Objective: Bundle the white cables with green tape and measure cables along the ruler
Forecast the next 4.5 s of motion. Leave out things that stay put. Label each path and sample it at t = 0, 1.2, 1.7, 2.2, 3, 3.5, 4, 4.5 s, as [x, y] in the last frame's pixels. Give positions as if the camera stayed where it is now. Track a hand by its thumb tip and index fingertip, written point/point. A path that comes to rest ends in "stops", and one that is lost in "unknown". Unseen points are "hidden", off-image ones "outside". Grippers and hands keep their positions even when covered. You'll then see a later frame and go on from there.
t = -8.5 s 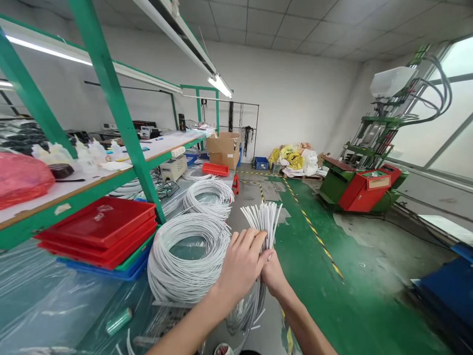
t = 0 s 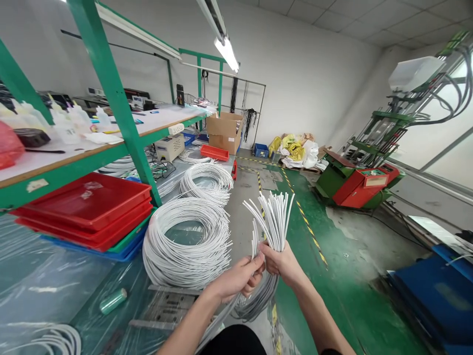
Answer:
large bundle of white cables: [275, 251] [262, 255] [259, 254] [258, 253] [253, 251] [247, 257] stops
small bunch of white cables: [245, 276] [241, 281] [241, 282] [238, 282] [228, 275] [222, 269] [221, 267] [219, 267]
left hand: [266, 253]/[258, 271] [248, 260]/[254, 279] [246, 270]/[249, 296] [243, 269]/[245, 292] [232, 257]/[232, 277] [230, 246]/[233, 263] [226, 244]/[237, 247] [219, 242]/[230, 246]
right hand: [258, 244]/[264, 252] [244, 249]/[256, 257] [241, 249]/[251, 253] [240, 248]/[248, 252] [235, 247]/[244, 253] [227, 256]/[234, 260] [225, 253]/[225, 249] [224, 251]/[225, 252]

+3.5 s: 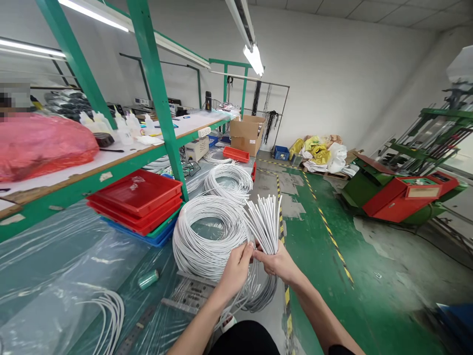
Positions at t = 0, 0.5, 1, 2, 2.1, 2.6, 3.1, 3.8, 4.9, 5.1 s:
left hand: [255, 240]/[257, 258] [251, 238]/[260, 243] [245, 236]/[253, 242] [249, 246]/[250, 261] [251, 246]/[251, 265] [253, 252]/[248, 271] [251, 256]/[253, 272] [252, 257]/[253, 269] [254, 262]/[253, 279] [254, 262]/[253, 279]
right hand: [251, 250]/[256, 255] [250, 247]/[248, 244] [249, 245]/[249, 246] [252, 240]/[255, 251] [252, 241]/[256, 252] [252, 239]/[258, 248] [252, 237]/[254, 244] [253, 235]/[257, 243] stops

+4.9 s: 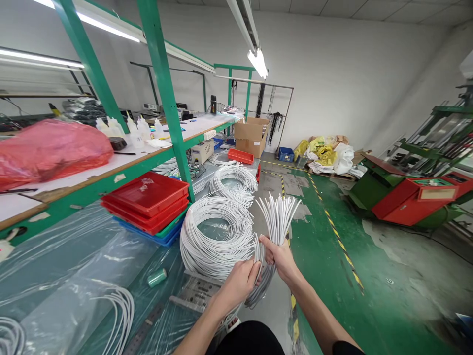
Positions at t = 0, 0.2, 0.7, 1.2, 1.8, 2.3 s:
large bundle of white cables: [276, 248] [276, 248] [277, 246] [278, 245] [269, 251] [257, 261]
small bunch of white cables: [257, 268] [257, 268] [259, 267] [259, 268] [248, 255] [251, 250]
left hand: [260, 261]/[259, 279] [260, 261]/[259, 278] [265, 259]/[263, 275] [263, 260]/[262, 277] [250, 242]/[251, 251] [250, 239]/[252, 247]
right hand: [261, 235]/[265, 244] [260, 235]/[264, 244] [261, 233]/[266, 244] [262, 233]/[266, 242] [256, 237]/[260, 249] [243, 262]/[250, 264]

